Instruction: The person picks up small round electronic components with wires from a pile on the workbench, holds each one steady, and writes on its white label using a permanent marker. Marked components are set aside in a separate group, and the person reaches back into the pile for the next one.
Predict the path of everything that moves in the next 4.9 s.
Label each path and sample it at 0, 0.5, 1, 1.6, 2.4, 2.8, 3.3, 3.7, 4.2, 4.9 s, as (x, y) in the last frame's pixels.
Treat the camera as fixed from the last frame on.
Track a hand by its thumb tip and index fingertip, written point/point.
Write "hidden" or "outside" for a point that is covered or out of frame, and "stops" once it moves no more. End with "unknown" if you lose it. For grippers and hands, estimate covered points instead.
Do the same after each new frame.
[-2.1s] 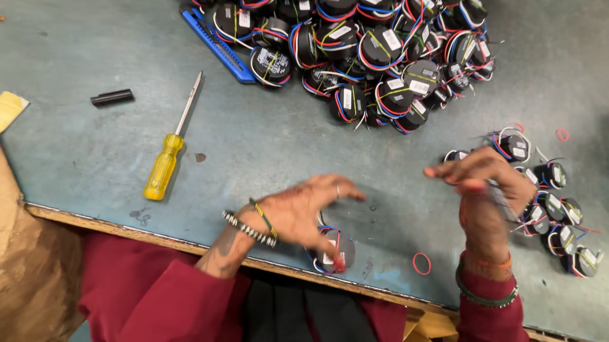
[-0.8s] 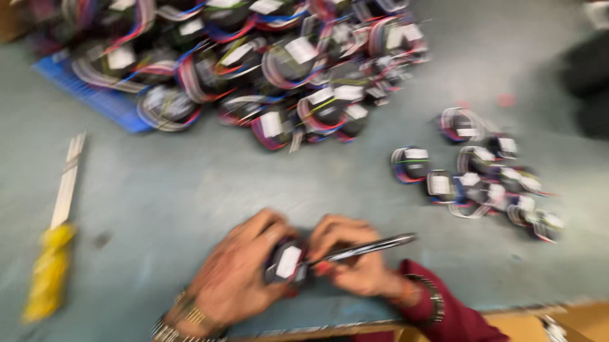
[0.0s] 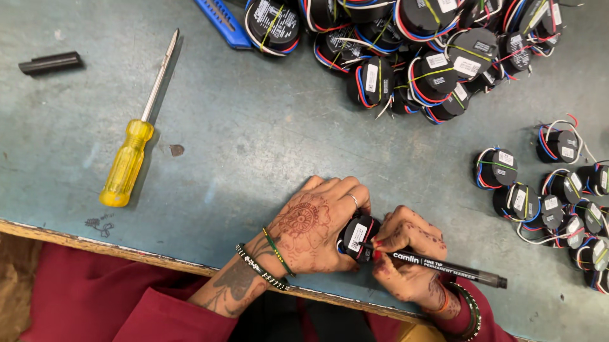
black permanent marker: (438, 265) (437, 263) (437, 264) (437, 261) (436, 258) (436, 256) (452, 259) (365, 258) (573, 204) (496, 134)
round wired component with red band: (360, 237) (363, 237) (364, 237) (364, 238) (363, 237) (361, 238) (363, 238) (338, 233) (577, 215) (585, 215)
left hand: (354, 262)/(361, 214) (357, 261)/(363, 213) (358, 261)/(363, 213) (354, 267)/(363, 213) (353, 264)/(363, 212) (352, 266)/(363, 213) (351, 272)/(363, 214) (291, 197)/(295, 148) (299, 193)/(303, 154) (299, 187)/(304, 155)
right hand: (374, 251)/(384, 247) (372, 254)/(382, 247) (373, 251)/(382, 246) (375, 250)/(383, 242) (375, 244)/(386, 238) (375, 243)/(386, 238) (402, 219)/(406, 220) (326, 267)/(340, 203) (535, 179)/(600, 168) (488, 100)/(509, 83)

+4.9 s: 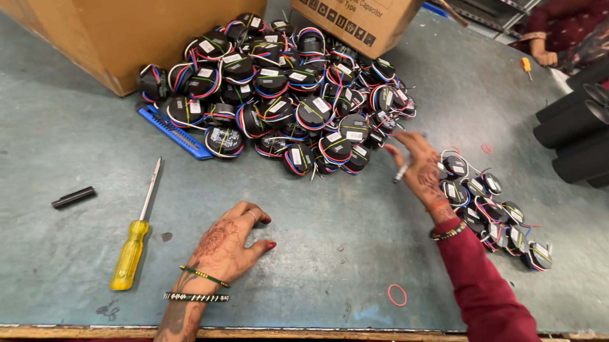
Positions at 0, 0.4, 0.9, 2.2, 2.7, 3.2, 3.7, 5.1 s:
black permanent marker: (403, 170) (371, 152) (359, 251) (386, 263) (395, 275) (393, 273) (394, 271) (392, 266)
round wired component with yellow band: (353, 128) (364, 135) (332, 242) (321, 267) stops
left hand: (270, 247)/(268, 220) (271, 242)/(268, 219) (339, 277)/(319, 214) (329, 298)/(330, 255) (333, 306)/(335, 261) stops
right hand: (388, 150)/(396, 136) (355, 146)/(366, 110) (330, 251)/(351, 225) (345, 280)/(349, 273) (354, 291)/(355, 283) (352, 288)/(355, 280) (353, 286)/(353, 278) (348, 277)/(351, 271)

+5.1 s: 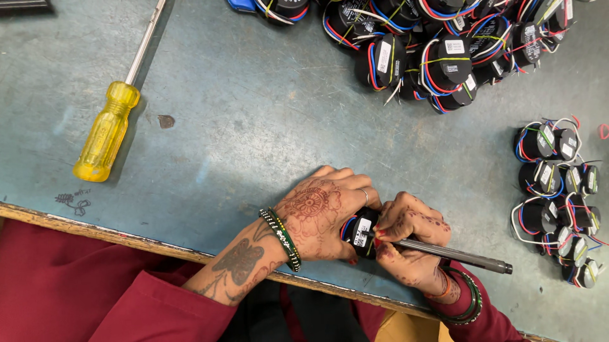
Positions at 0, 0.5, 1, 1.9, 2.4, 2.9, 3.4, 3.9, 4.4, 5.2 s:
black permanent marker: (442, 252) (453, 243) (377, 254) (439, 91) (382, 257) (437, 237) (427, 247) (428, 249) (427, 247) (427, 242)
round wired component with yellow band: (363, 232) (364, 232) (347, 232) (608, 180) stops
round wired component with yellow band: (447, 62) (447, 62) (447, 62) (444, 62) (346, 222) (362, 225) stops
left hand: (351, 263)/(370, 214) (349, 264)/(372, 212) (305, 137)/(308, 102) (326, 131)/(321, 106) (336, 241)/(364, 177) (353, 253)/(364, 195) (347, 256)/(358, 203) stops
right hand: (378, 240)/(387, 236) (398, 232)/(400, 229) (337, 269)/(337, 211) (408, 80)/(456, 36) (345, 249)/(363, 189) (404, 212)/(392, 205) (375, 238)/(383, 234) (372, 239)/(381, 235) (373, 238)/(382, 234) (378, 230)/(384, 227)

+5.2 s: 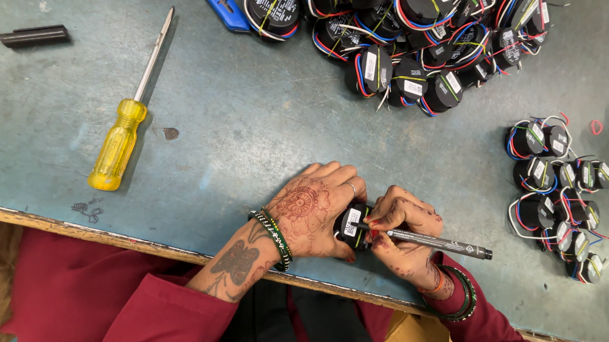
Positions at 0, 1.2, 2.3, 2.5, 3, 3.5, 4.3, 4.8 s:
black permanent marker: (423, 239) (423, 236) (390, 232) (530, 201) (449, 188) (408, 185) (401, 191) (460, 219)
round wired component with yellow band: (354, 225) (354, 226) (391, 214) (563, 182) outside outside outside hidden
round wired component with white label: (425, 9) (425, 9) (425, 9) (425, 9) (425, 9) (425, 9) outside (396, 196)
left hand: (349, 260)/(357, 204) (346, 260)/(355, 204) (307, 148)/(302, 105) (429, 335)/(443, 234) (373, 294)/(414, 236) (358, 160)/(379, 95) (374, 20)/outside (353, 219)/(378, 157)
right hand: (376, 230)/(381, 227) (371, 225)/(382, 223) (361, 218)/(371, 188) (527, 167)/(565, 154) (448, 160)/(472, 147) (391, 170)/(406, 160) (385, 175)/(395, 167) (470, 199)/(415, 174)

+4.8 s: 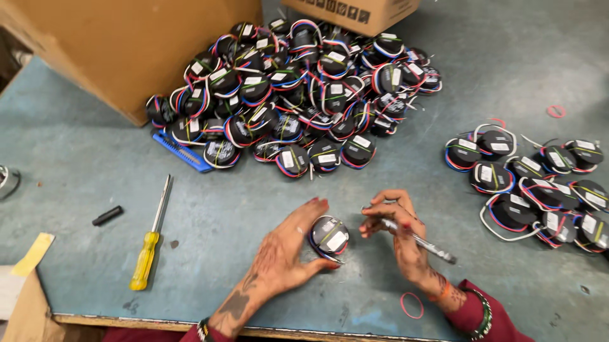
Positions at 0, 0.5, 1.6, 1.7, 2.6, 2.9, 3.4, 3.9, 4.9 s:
black permanent marker: (415, 239) (423, 241) (426, 277) (427, 278) (425, 288) (424, 287) (427, 283) (427, 279) (431, 276)
round wired component with white label: (329, 237) (320, 242) (348, 274) (348, 274) (351, 276) (351, 276) (354, 277) (356, 277) (359, 278)
left hand: (329, 268)/(324, 212) (334, 280)/(327, 217) (365, 315)/(356, 256) (361, 309)/(356, 257) (365, 302)/(357, 259) (364, 302)/(356, 259) (366, 303)/(356, 258) stops
right hand: (407, 220)/(368, 214) (403, 225)/(382, 234) (378, 287)/(381, 280) (380, 288)/(383, 281) (370, 293)/(376, 286) (372, 291)/(376, 283) (375, 288)/(380, 280) (375, 283)/(380, 275) (380, 282)/(385, 274)

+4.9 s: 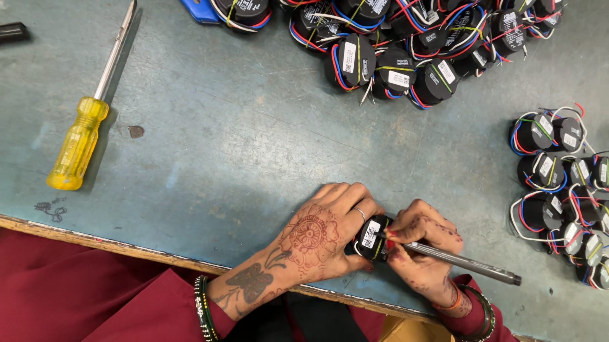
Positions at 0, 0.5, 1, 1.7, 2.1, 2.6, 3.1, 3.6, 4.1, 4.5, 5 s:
black permanent marker: (451, 258) (370, 268) (445, 197) (442, 269) (442, 277) (444, 278) (446, 274) (446, 271) (446, 271) (443, 265) (450, 265)
round wired component with white label: (373, 237) (362, 236) (524, 184) stops
round wired component with white label: (351, 61) (351, 61) (354, 71) (368, 240) (370, 241) stops
left hand: (368, 267)/(380, 216) (328, 91)/(308, 36) (359, 102)/(355, 32) (367, 267)/(382, 211) (367, 266)/(381, 213) (368, 266)/(382, 212) (370, 267)/(381, 214) (373, 268)/(383, 216) (370, 269)/(381, 216) (367, 268)/(381, 216) (373, 271)/(388, 208)
right hand: (386, 243)/(395, 238) (340, 249)/(348, 211) (441, 164)/(460, 149) (390, 250)/(384, 243) (376, 258)/(385, 253) (375, 256)/(384, 251) (377, 253)/(387, 248) (384, 248)/(391, 242) (382, 248)/(388, 244) (384, 245)/(390, 239) (392, 246)/(396, 242)

